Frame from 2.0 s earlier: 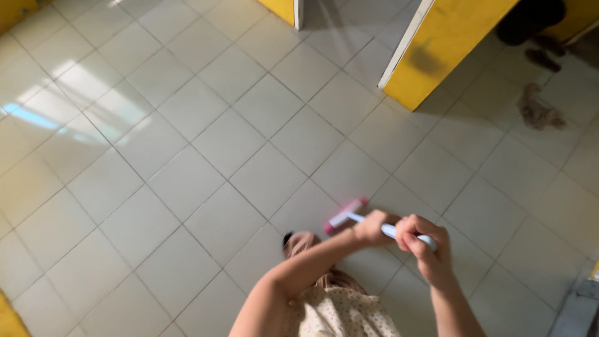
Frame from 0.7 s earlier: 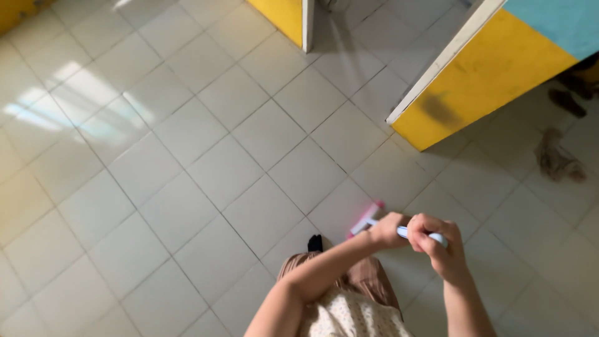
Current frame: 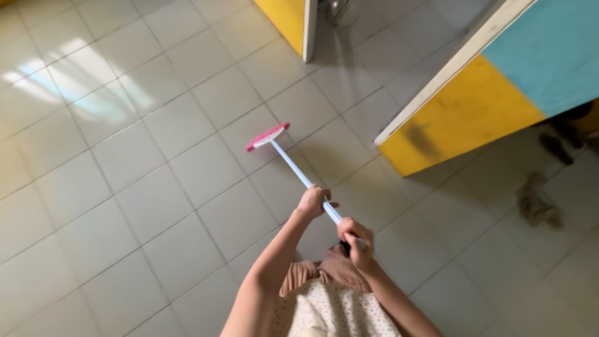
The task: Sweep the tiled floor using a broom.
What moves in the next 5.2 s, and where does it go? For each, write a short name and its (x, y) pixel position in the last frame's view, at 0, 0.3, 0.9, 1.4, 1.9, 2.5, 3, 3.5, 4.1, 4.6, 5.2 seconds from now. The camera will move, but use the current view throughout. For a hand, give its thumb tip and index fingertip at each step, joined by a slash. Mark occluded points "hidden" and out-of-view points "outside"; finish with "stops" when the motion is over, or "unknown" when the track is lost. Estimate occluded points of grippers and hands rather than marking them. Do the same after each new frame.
pink broom with light blue handle: (298, 171) (362, 193) (357, 170) (455, 179) (432, 172) (448, 147) (427, 120) (366, 76) (363, 66) (369, 76) (409, 67)
left hand: (338, 206)/(329, 201) (405, 214)/(400, 212) (376, 190)/(374, 188) (488, 215)/(485, 210) (452, 200)/(449, 197) (488, 181)/(480, 177) (457, 139)/(455, 134) (391, 91)/(386, 91) (405, 85)/(400, 85) (392, 91)/(389, 89) (430, 73)/(421, 75)
right hand: (350, 234)/(347, 239) (455, 235)/(452, 240) (405, 201)/(411, 207) outside/(585, 227) (532, 190)/(515, 203) (596, 177)/(587, 182) (479, 98)/(478, 109) (419, 56)/(419, 63) (455, 58)/(452, 63) (424, 60)/(424, 65) (489, 31)/(490, 36)

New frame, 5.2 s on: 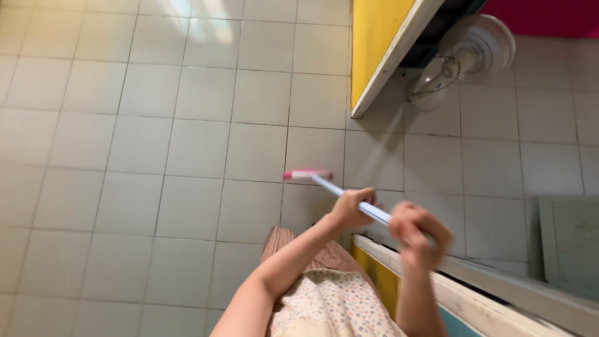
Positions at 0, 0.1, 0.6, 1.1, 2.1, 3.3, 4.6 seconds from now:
pink broom with light blue handle: (337, 190) (326, 202) (308, 228) (265, 206) outside outside outside
left hand: (378, 208)/(369, 203) (363, 209)/(358, 203) (356, 209)/(352, 204) (303, 212)/(299, 208) outside outside (151, 335)/outside
right hand: (403, 224)/(401, 229) (381, 212)/(381, 219) (363, 203)/(365, 211) (297, 256)/(297, 257) outside outside outside

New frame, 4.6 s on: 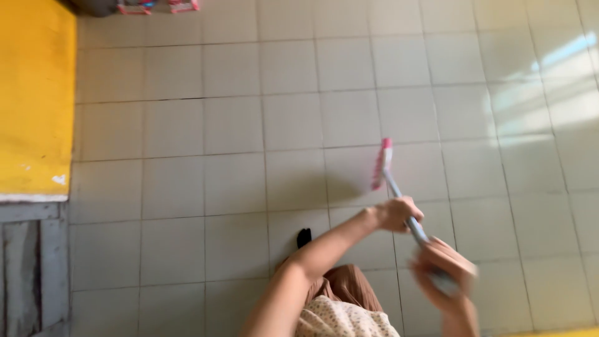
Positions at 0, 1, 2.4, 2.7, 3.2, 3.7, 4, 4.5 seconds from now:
pink broom with light blue handle: (396, 191) (307, 159) (279, 140) (326, 124) (322, 129) (208, 132) (285, 123) (363, 98)
left hand: (416, 226)/(408, 223) (362, 168)/(344, 175) (318, 153)/(318, 149) (353, 142)/(353, 140) (363, 164)/(367, 159) (256, 135)/(252, 139) (334, 128)/(329, 133) (382, 122)/(369, 128)
right hand: (416, 260)/(424, 262) (377, 191)/(371, 191) (328, 166)/(327, 166) (326, 151)/(328, 152) (350, 185)/(359, 185) (269, 150)/(267, 149) (336, 136)/(338, 139) (342, 136)/(353, 137)

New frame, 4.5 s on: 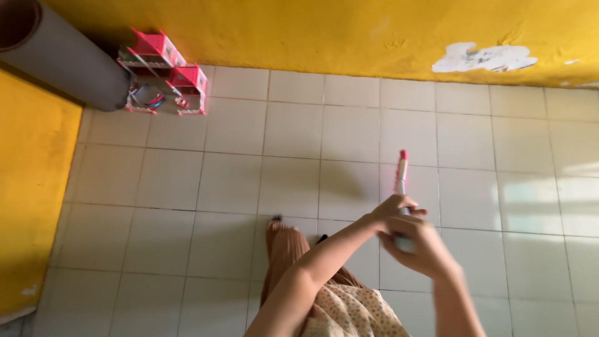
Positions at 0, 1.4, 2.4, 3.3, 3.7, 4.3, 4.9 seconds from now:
pink broom with light blue handle: (402, 190) (377, 160) (337, 135) (284, 122) (287, 112) (360, 111) (399, 184)
left hand: (417, 208)/(404, 212) (386, 188)/(378, 188) (368, 155)/(366, 156) (323, 139)/(320, 143) (321, 138)/(319, 137) (362, 143)/(356, 142) (393, 215)/(379, 211)
right hand: (383, 236)/(395, 240) (334, 204)/(345, 205) (394, 162)/(389, 164) (346, 140)/(348, 145) (332, 126)/(326, 126) (307, 125)/(312, 128) (350, 187)/(351, 194)

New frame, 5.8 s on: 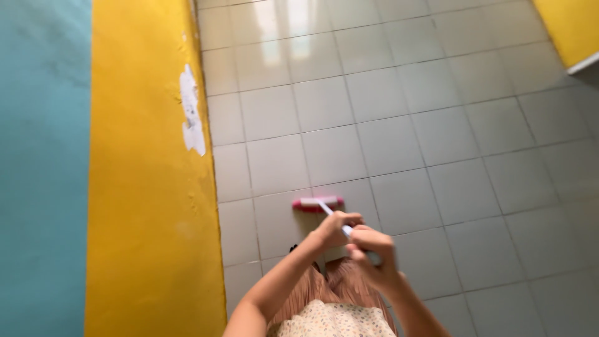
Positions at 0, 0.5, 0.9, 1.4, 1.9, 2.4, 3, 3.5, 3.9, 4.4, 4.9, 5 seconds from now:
pink broom with light blue handle: (329, 212) (309, 137) (337, 145) (306, 137) (323, 96) (354, 137) (345, 76) (392, 71) (402, 80) (420, 39) (456, 46) (471, 61)
left hand: (358, 233)/(360, 226) (318, 166)/(316, 159) (370, 183)/(355, 181) (324, 172)/(331, 167) (341, 144)/(333, 140) (384, 168)/(387, 165) (354, 118)/(348, 116) (414, 125)/(418, 124) (417, 122)/(419, 121) (423, 89)/(419, 88) (468, 104)/(464, 101) (487, 119)/(487, 116)
right hand: (354, 246)/(356, 251) (310, 177)/(315, 178) (374, 189)/(381, 196) (306, 152)/(310, 157) (326, 144)/(331, 150) (397, 129)/(397, 140) (342, 103)/(344, 107) (454, 69)/(446, 76) (432, 54)/(430, 62) (443, 49)/(440, 57) (538, 60)/(529, 61) (571, 57)/(564, 54)

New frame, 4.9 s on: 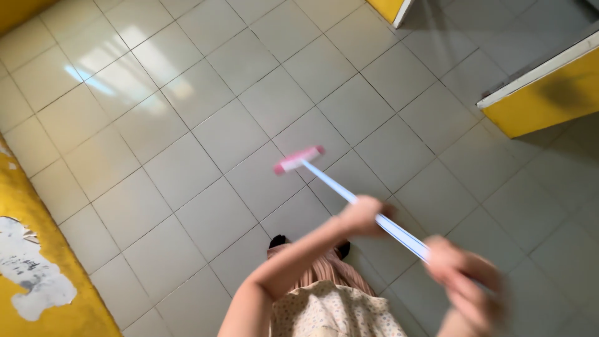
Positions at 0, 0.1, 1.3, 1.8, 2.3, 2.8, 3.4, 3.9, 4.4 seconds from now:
pink broom with light blue handle: (343, 192) (369, 220) (327, 179) (309, 178) (316, 188) (324, 167) (456, 276) (396, 168) (359, 107)
left hand: (389, 230)/(382, 223) (419, 260)/(416, 249) (365, 211)/(356, 212) (332, 198)/(329, 198) (344, 224)/(339, 220) (361, 199)/(355, 194) (481, 311)/(481, 307) (414, 202)/(415, 201) (390, 140)/(386, 141)
right hand: (452, 275)/(443, 278) (498, 306)/(489, 312) (380, 254)/(378, 256) (330, 219)/(329, 220) (346, 250)/(349, 256) (360, 227)/(362, 234) (542, 327)/(529, 335) (481, 226)/(461, 232) (445, 161)/(436, 167)

